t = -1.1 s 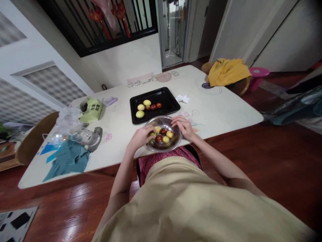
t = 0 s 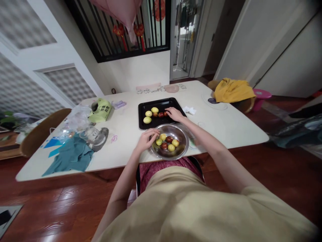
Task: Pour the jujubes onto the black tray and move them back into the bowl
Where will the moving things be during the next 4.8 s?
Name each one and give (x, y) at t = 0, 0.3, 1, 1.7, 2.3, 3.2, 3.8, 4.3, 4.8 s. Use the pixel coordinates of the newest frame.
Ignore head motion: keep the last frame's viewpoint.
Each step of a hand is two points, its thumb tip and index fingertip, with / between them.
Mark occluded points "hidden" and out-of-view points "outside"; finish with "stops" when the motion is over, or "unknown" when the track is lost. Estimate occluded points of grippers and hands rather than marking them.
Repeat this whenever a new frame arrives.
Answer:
red jujube: (166, 114) (167, 114) (170, 122) (172, 135) (173, 138) stops
dark red jujube: (161, 114) (161, 114) (161, 114) (161, 114) (161, 114) (161, 114) (161, 115) (167, 134) (169, 134)
left hand: (157, 134)/(159, 138) (157, 135)/(159, 138) (158, 135)/(159, 139) (157, 135)/(159, 138) (157, 135)/(159, 138) (159, 118)/(164, 114) (161, 118)/(164, 114) (168, 137)/(171, 133) (169, 137)/(173, 133)
right hand: (167, 112)/(164, 111) (166, 118)/(164, 115) (170, 125)/(167, 120) (175, 137)/(169, 137) (174, 139)/(169, 139) (185, 130)/(178, 133) stops

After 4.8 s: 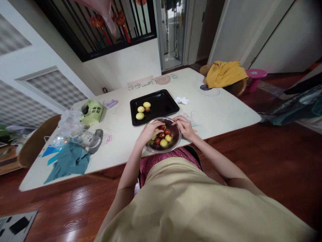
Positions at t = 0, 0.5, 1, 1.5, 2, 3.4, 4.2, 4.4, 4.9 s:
mottled yellow-brown jujube: (147, 110) (147, 110) (147, 110) (147, 110) (150, 111) (163, 120) (172, 135) stops
left hand: (163, 131)/(166, 126) (162, 130)/(165, 127) (152, 126)/(154, 127) (152, 127)/(157, 127) (153, 127)/(157, 128) (152, 127)/(156, 128) (152, 127)/(156, 128) (152, 127)/(156, 128) (145, 118)/(144, 112)
right hand: (177, 122)/(171, 127) (177, 122)/(172, 127) (178, 121)/(173, 126) (154, 112)/(150, 110) (151, 112)/(151, 111) (162, 123)/(159, 118) (172, 135)/(168, 138) (168, 137)/(167, 139) (178, 127)/(170, 130)

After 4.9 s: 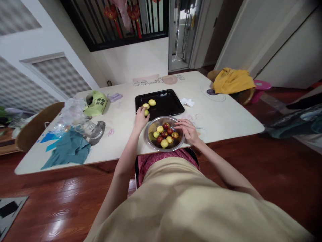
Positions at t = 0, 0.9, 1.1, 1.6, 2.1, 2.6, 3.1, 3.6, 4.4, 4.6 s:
large yellow-green fruit: (145, 113) (153, 115) (159, 122) (160, 124) (165, 128) stops
large yellow fruit: (146, 106) (146, 106) (146, 106) (146, 106) (146, 106) (146, 106) (146, 106) (146, 108) (145, 110) (149, 119)
left hand: (148, 115)/(149, 109) (155, 118)/(152, 112) (161, 126)/(159, 118) (162, 128)/(161, 121) (167, 135)/(168, 127) (163, 128)/(164, 121) (149, 111)/(149, 104) (147, 113)/(148, 106) (148, 113)/(145, 107) (152, 124)/(150, 116)

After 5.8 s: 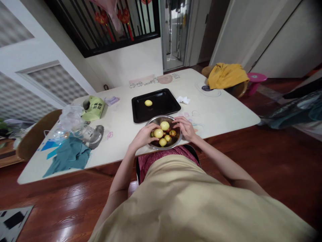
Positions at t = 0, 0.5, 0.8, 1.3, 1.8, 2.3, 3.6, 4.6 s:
large yellow fruit: (148, 103) (148, 103) (148, 103) (148, 103) (156, 103) (168, 134) (167, 137) (169, 141)
left hand: (160, 139)/(162, 130) (157, 130)/(155, 125) (149, 121)/(152, 120) (156, 129)/(159, 122) stops
right hand: (180, 124)/(173, 129) (180, 125)/(173, 130) (173, 112)/(169, 117) (151, 106)/(146, 102) (157, 107)/(153, 101) (171, 139)/(164, 133) (176, 127)/(170, 125) (167, 146)/(163, 138)

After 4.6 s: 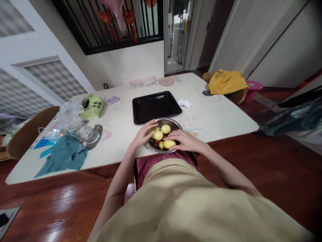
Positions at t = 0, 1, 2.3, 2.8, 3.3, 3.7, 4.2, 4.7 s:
large yellow-green fruit: (166, 129) (166, 129) (166, 129) (166, 129) (166, 129) (166, 129) (166, 129) (160, 125)
large yellow fruit: (170, 144) (167, 134) stops
right hand: (167, 149)/(163, 141) (170, 137)/(165, 132) (181, 127)/(172, 129) (181, 127)/(172, 129) (181, 127)/(172, 129) (181, 127)/(172, 129) (180, 126)/(173, 127) (173, 130)/(177, 135)

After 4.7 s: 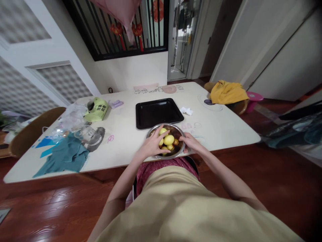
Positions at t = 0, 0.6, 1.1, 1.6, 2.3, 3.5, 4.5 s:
steel bowl: (166, 141) (159, 107) (155, 108) (160, 105) (169, 118) (164, 144) (164, 144)
mottled yellow-brown jujube: (176, 142) hidden hidden hidden hidden hidden (165, 134)
large yellow-green fruit: (163, 132) (153, 106) hidden hidden hidden hidden hidden
large yellow fruit: (169, 140) (158, 109) (155, 111) (152, 116) hidden hidden hidden
left hand: (171, 153)/(170, 132) (162, 117)/(155, 105) (159, 120)/(149, 108) (157, 121)/(150, 111) (152, 115)/(147, 109) (151, 129)/(154, 129) (154, 133)/(158, 135)
right hand: (175, 137)/(178, 142) (165, 103)/(164, 107) (162, 101)/(162, 100) (164, 98)/(163, 97) (182, 112)/(179, 111) (162, 119)/(159, 119) (165, 137)/(162, 133)

